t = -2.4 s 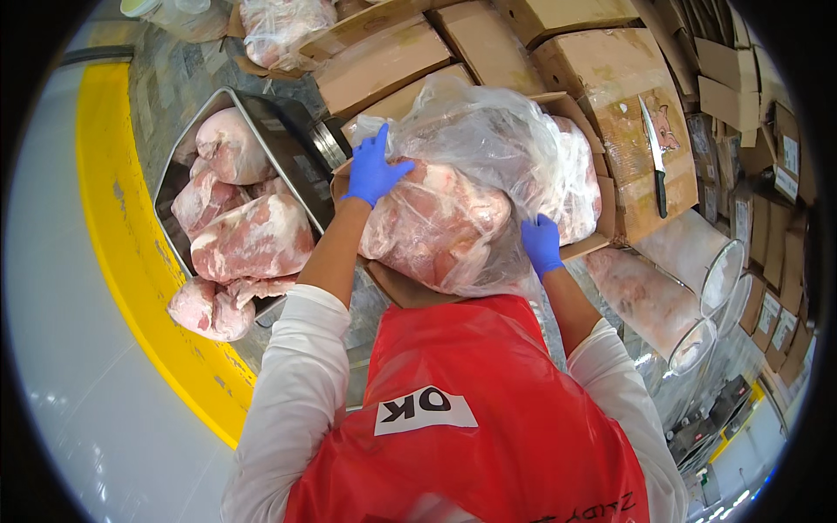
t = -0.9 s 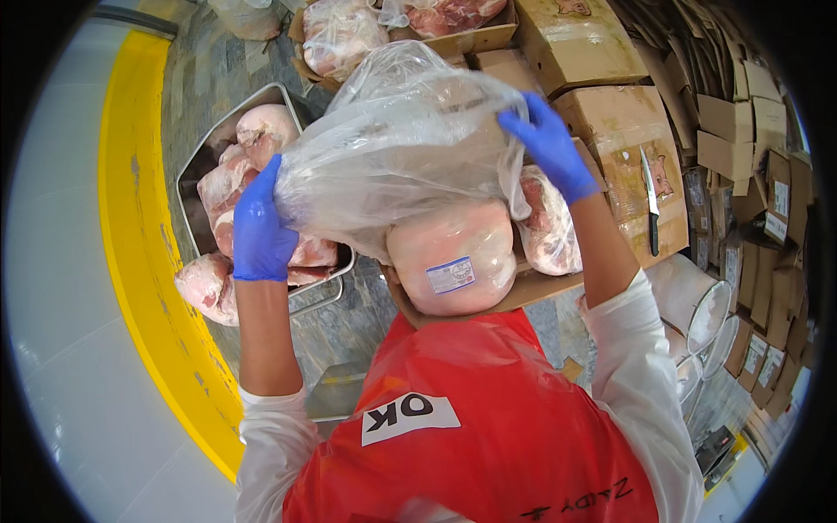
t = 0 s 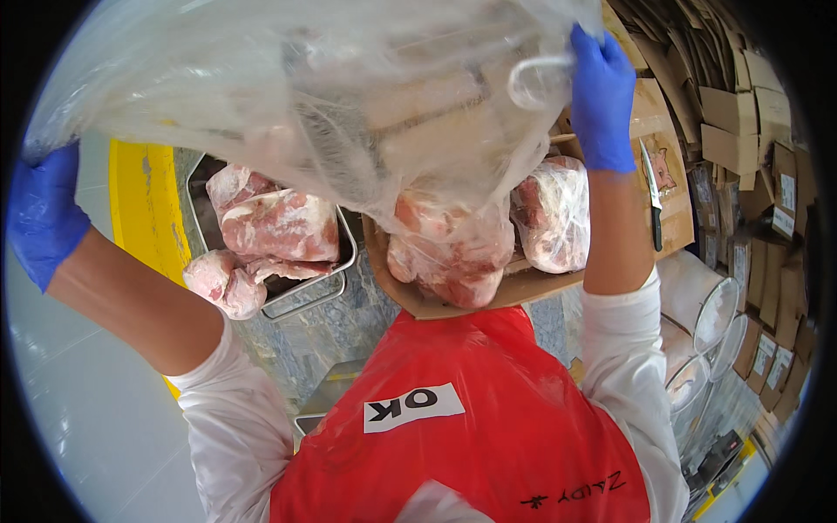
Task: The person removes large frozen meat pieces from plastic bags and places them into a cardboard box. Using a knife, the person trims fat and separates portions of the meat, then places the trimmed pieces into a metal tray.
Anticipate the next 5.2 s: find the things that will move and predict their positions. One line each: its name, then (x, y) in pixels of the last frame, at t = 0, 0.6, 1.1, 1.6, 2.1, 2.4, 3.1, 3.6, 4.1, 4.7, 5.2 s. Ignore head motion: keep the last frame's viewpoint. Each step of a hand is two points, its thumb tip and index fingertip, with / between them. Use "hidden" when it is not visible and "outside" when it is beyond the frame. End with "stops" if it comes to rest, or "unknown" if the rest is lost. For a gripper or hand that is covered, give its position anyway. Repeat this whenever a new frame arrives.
clear plastic wrap: (353, 92) (404, 96) (411, 116) (420, 122) (418, 126) (401, 140) (397, 138) (398, 126) (414, 133) (419, 144) (394, 151)
large pink meat piece: (449, 242) (433, 215) (433, 215) (433, 215) (433, 215) (439, 229) (438, 232) (442, 226) (438, 236) (450, 254) (443, 250)
left hand: (115, 66)/(96, 45) (333, 206)/(331, 211) (392, 188)/(386, 195) (371, 196)/(372, 216) (370, 238)/(369, 246) (382, 310)/(373, 317) (365, 226)/(355, 227) (355, 217)/(361, 217) (339, 211)/(345, 212) (457, 248)/(442, 225) (355, 184)/(364, 179)
right hand: (564, 36)/(557, 35) (489, 193)/(487, 183) (439, 190)/(435, 187) (537, 199)/(539, 180) (487, 247)/(485, 242) (539, 257)/(531, 251) (465, 176)/(490, 155) (486, 135)/(482, 141) (549, 157)/(546, 169) (470, 145)/(465, 148) (459, 240)/(466, 212)

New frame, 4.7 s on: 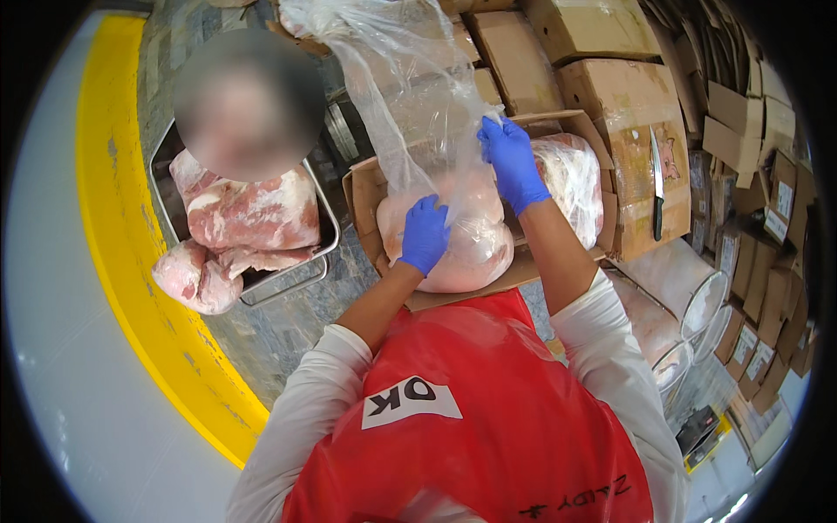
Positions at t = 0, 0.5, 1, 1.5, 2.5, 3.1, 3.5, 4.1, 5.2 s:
clear plastic wrap: (418, 111) (386, 116) (404, 113) (394, 87) outside (460, 116) (430, 117) (439, 134) (375, 128)
large pink meat piece: (447, 235) (440, 231) (445, 235) (448, 236) (447, 241) (423, 263) (419, 260) (425, 260) (462, 237)
left hand: (455, 229)/(439, 202) (341, 154)/(352, 148) (408, 194)/(379, 159) (419, 195)/(407, 196) (337, 28)/(337, 10) (396, 207)/(389, 191) (390, 176)/(378, 182) (414, 240)/(408, 228) (308, 174)/(310, 178)
right hand: (482, 120)/(475, 122) (458, 220)/(466, 189) (468, 172)/(490, 140) (457, 170)/(480, 144) (514, 17)/(513, 46) (564, 89)/(559, 90) (441, 235)/(448, 237) (455, 221)/(444, 230) (530, 243)/(526, 258)

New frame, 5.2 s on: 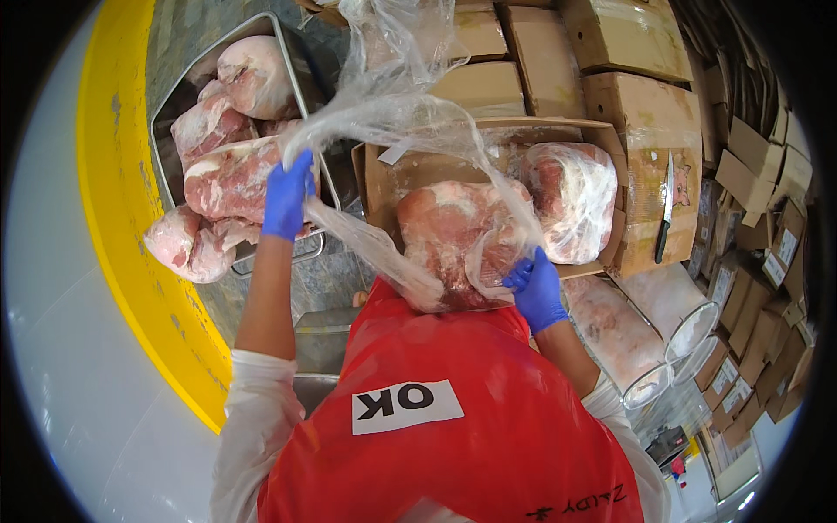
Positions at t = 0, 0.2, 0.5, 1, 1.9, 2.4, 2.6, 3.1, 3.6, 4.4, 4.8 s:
clear plastic wrap: (386, 111) (403, 122) (448, 118) (460, 110) (372, 115) (411, 120) (380, 178) (390, 221) (393, 269) (373, 251) (384, 244)
left hand: (310, 154)/(312, 158) (373, 137)/(371, 133) (414, 173)/(403, 157) (410, 154)/(389, 150) (382, 274)/(377, 228) (374, 255)/(377, 234) (348, 217)/(355, 206) (397, 264)/(403, 252) (358, 251)/(359, 241) (370, 257)/(360, 228) (444, 261)/(435, 234)
right hand: (533, 247)/(527, 261) (555, 228)/(549, 249) (598, 210)/(596, 218) (556, 216)/(559, 207) (405, 247)/(388, 216) (444, 182)/(438, 146) (395, 252)/(373, 233) (409, 247)/(413, 251) (404, 284)/(407, 273) (455, 286)/(456, 270) (450, 258)/(447, 250)

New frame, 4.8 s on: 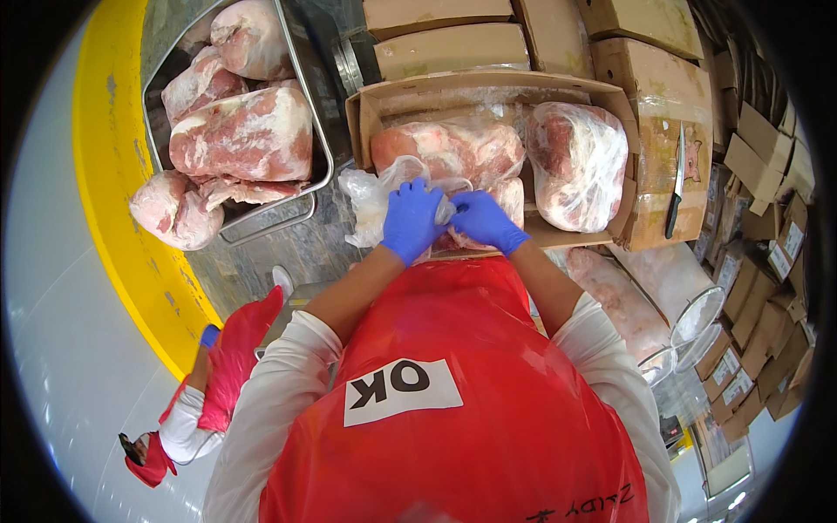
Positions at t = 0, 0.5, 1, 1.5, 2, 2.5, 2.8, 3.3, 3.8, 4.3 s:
clear plastic wrap: (379, 203) (387, 241) (392, 217) (380, 234) (373, 228) (378, 234) (374, 235) (381, 230) (385, 224) (380, 237)
left hand: (444, 223)/(434, 193) (424, 225)/(417, 215) (475, 225)/(454, 203) (432, 209)/(421, 207) (417, 212)/(404, 206) (437, 246)/(421, 229) (433, 244)/(420, 233) (427, 228)/(422, 219) (447, 229)/(431, 214) (425, 236)/(419, 227)
right hand: (450, 219)/(446, 211) (497, 261)/(494, 255) (495, 200)/(502, 196) (507, 191)/(513, 194) (511, 156)/(511, 167) (527, 181)/(529, 184) (516, 167)/(515, 174) (467, 188)/(473, 187) (539, 176)/(541, 170) (488, 201)/(498, 203)

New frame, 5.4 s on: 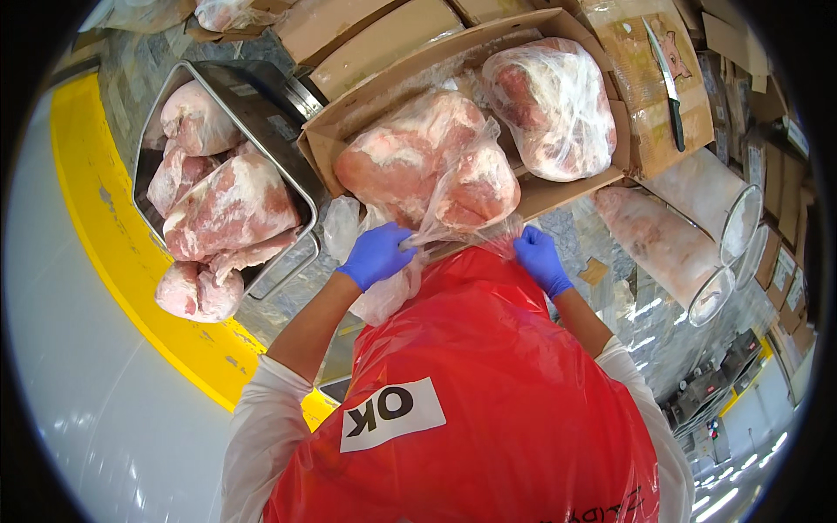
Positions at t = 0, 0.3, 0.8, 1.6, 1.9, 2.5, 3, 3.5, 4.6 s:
clear plastic wrap: (373, 261) (373, 266) (362, 259) (382, 255) (377, 215) (376, 217) (379, 210) (387, 198) (389, 197)
large pink meat piece: (426, 163) (426, 163) (426, 163) (425, 156) (415, 102) (411, 111) stops
black-handled knife: (667, 85) (667, 85) (667, 85) (667, 85) (667, 85) (667, 85) (661, 81) (513, 145) (516, 135)
left hand: (413, 250)/(409, 239) (409, 248)/(408, 239) (391, 238)/(381, 233) (391, 218)/(389, 212) (374, 164)/(372, 171) (364, 169)/(344, 160) (402, 146)/(389, 152) (386, 127)/(342, 132) (375, 130)/(342, 127)
right hand: (513, 235)/(520, 244) (496, 247)/(501, 253) (481, 260)/(488, 267) (494, 218)/(492, 221) (491, 155)/(494, 160) (675, 135)/(687, 134) (659, 129)/(663, 125) (585, 187)/(560, 154) (568, 170)/(553, 148)

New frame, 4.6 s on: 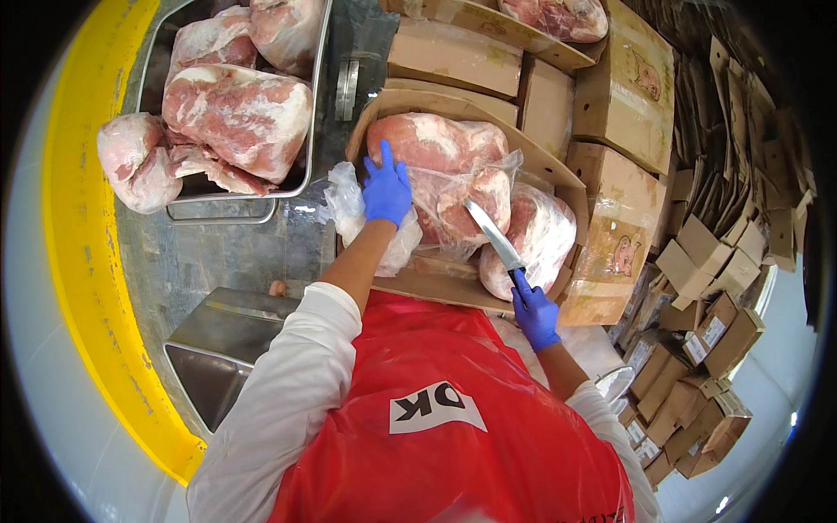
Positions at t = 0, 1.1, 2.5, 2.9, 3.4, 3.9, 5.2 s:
black-handled knife: (501, 247) (500, 240) (509, 238) (553, 228) (536, 216) (465, 197) (570, 220)
left hand: (404, 166)/(381, 141) (405, 165)/(385, 141) (391, 164)/(372, 141) (391, 162)/(373, 140) (395, 169)/(377, 146) (387, 162)/(368, 139) (387, 167)/(370, 142)
right hand: (515, 291)/(517, 271) (528, 283)/(521, 260) (521, 287)/(522, 263) (576, 273)/(572, 250) (554, 258)/(550, 235) (472, 257)/(479, 232) (599, 264)/(591, 242)

